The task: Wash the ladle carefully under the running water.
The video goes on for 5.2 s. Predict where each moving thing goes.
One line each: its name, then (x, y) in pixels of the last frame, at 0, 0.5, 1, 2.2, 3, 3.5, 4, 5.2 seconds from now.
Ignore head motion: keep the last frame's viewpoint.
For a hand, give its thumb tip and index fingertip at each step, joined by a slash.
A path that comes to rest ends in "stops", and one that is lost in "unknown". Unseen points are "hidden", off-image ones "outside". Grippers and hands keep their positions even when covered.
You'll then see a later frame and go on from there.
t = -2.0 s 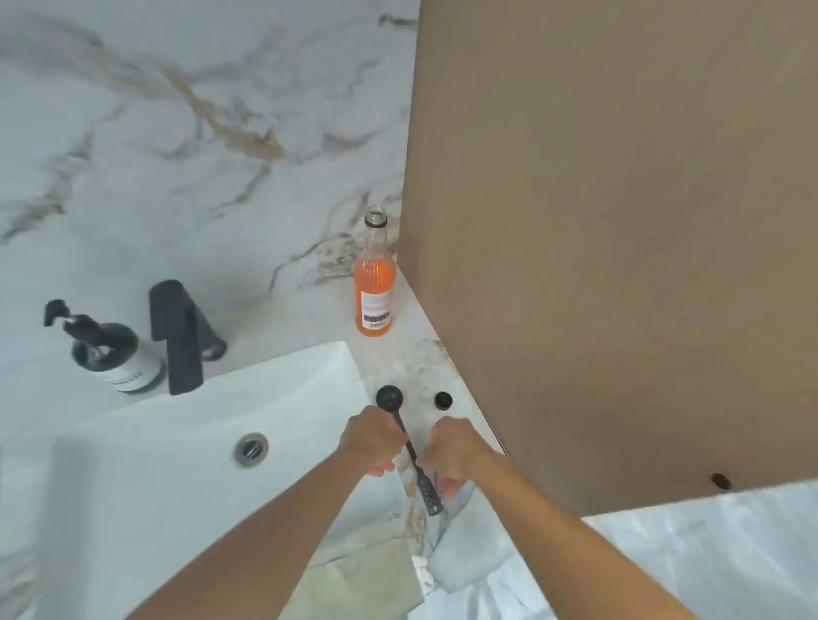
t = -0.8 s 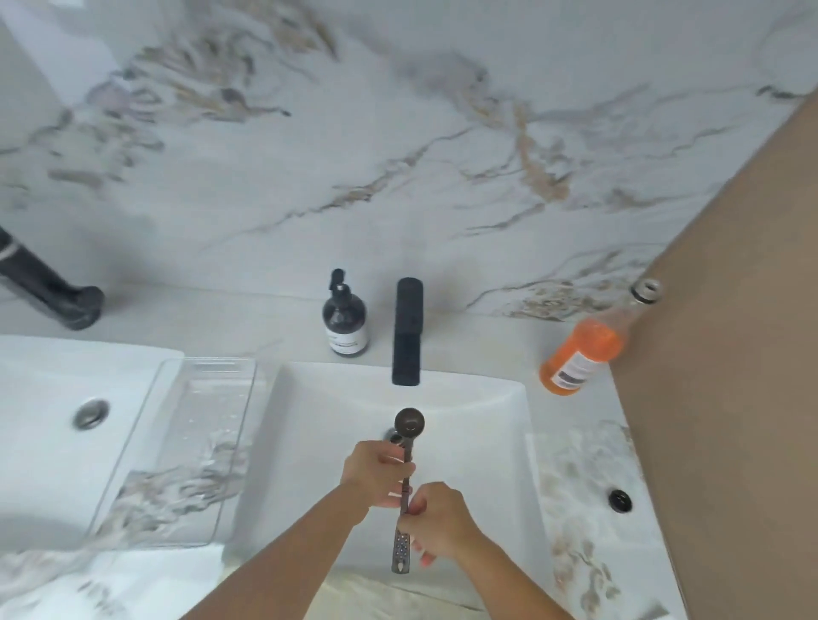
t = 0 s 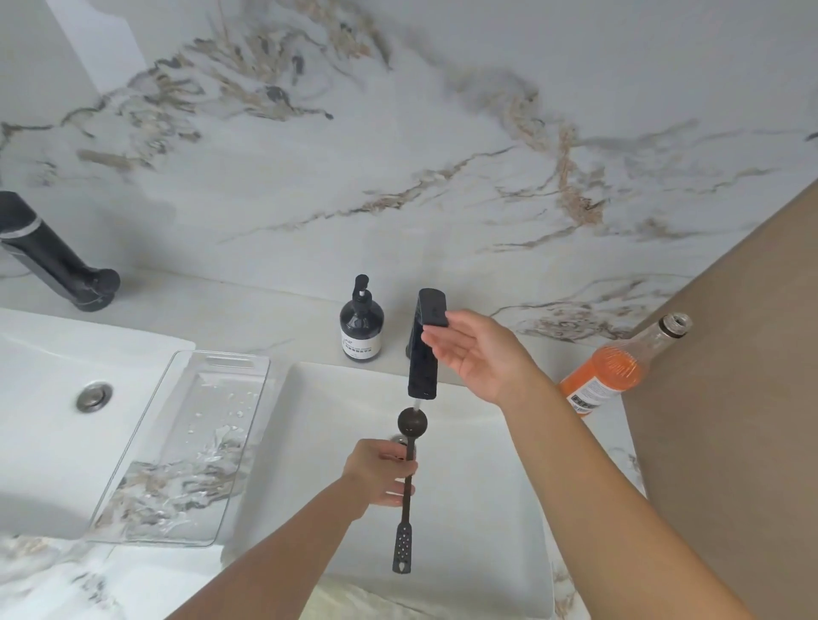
dark long-handled ladle: (408, 488) (395, 481) (413, 437) (398, 483) (402, 432) (405, 414) (450, 429) (428, 479)
left hand: (414, 469)/(415, 462) (415, 458)/(412, 450) (405, 415)/(415, 418) (405, 408)/(409, 431) (411, 424)/(413, 432) (407, 409)/(415, 419) (423, 441)/(422, 447) (423, 409)/(419, 419)
right hand: (444, 317)/(435, 318) (415, 420)/(416, 422) (415, 414)/(412, 413) (423, 409)/(413, 409) (423, 421)/(432, 448) (421, 412)/(427, 437) (450, 426)/(454, 434) (414, 447)/(413, 480)

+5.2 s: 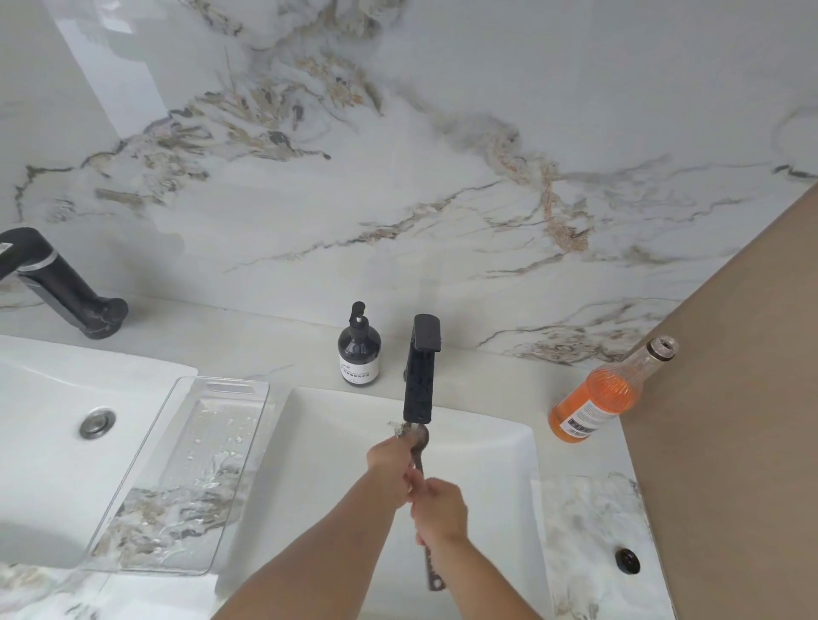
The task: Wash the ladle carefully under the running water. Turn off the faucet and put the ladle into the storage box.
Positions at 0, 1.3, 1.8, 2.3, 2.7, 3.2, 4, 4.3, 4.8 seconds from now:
dark long-handled ladle: (424, 505) (395, 503) (405, 494) (407, 497) (399, 504) (412, 483) (334, 437) (343, 455) (247, 423)
left hand: (420, 433)/(415, 444) (407, 456)/(423, 464) (410, 452)/(424, 456) (412, 456)/(433, 457) (408, 467)/(424, 467) (408, 496)/(415, 511) (308, 421)/(317, 402) (312, 420)/(324, 406) (251, 509)/(263, 496)
right hand: (410, 472)/(409, 506) (415, 431)/(404, 435) (400, 443)/(400, 430) (455, 373)/(446, 336) (447, 400)/(432, 357) (451, 436)/(431, 417) (370, 497)/(341, 472) (378, 528)/(346, 493) (243, 377)/(254, 333)

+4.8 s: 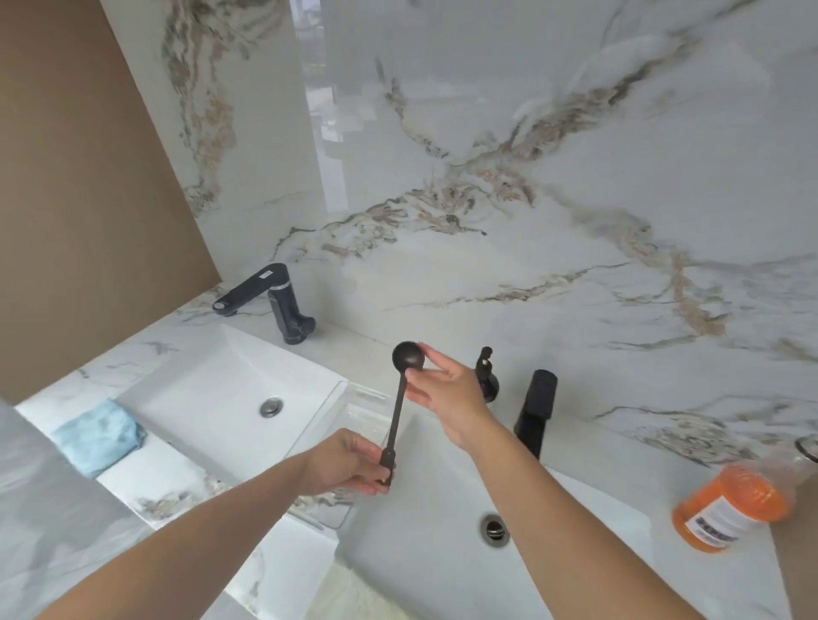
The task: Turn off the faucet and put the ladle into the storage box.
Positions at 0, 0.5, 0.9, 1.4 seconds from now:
dark long-handled ladle: (397, 412) (342, 436) (341, 454) (342, 458)
left hand: (385, 480)/(394, 474) (320, 486)/(319, 480) (315, 487)/(321, 482) (321, 492)/(327, 478)
right hand: (405, 374)/(416, 347) (351, 424)/(354, 419) (356, 447)/(349, 447) (355, 453)/(349, 447)

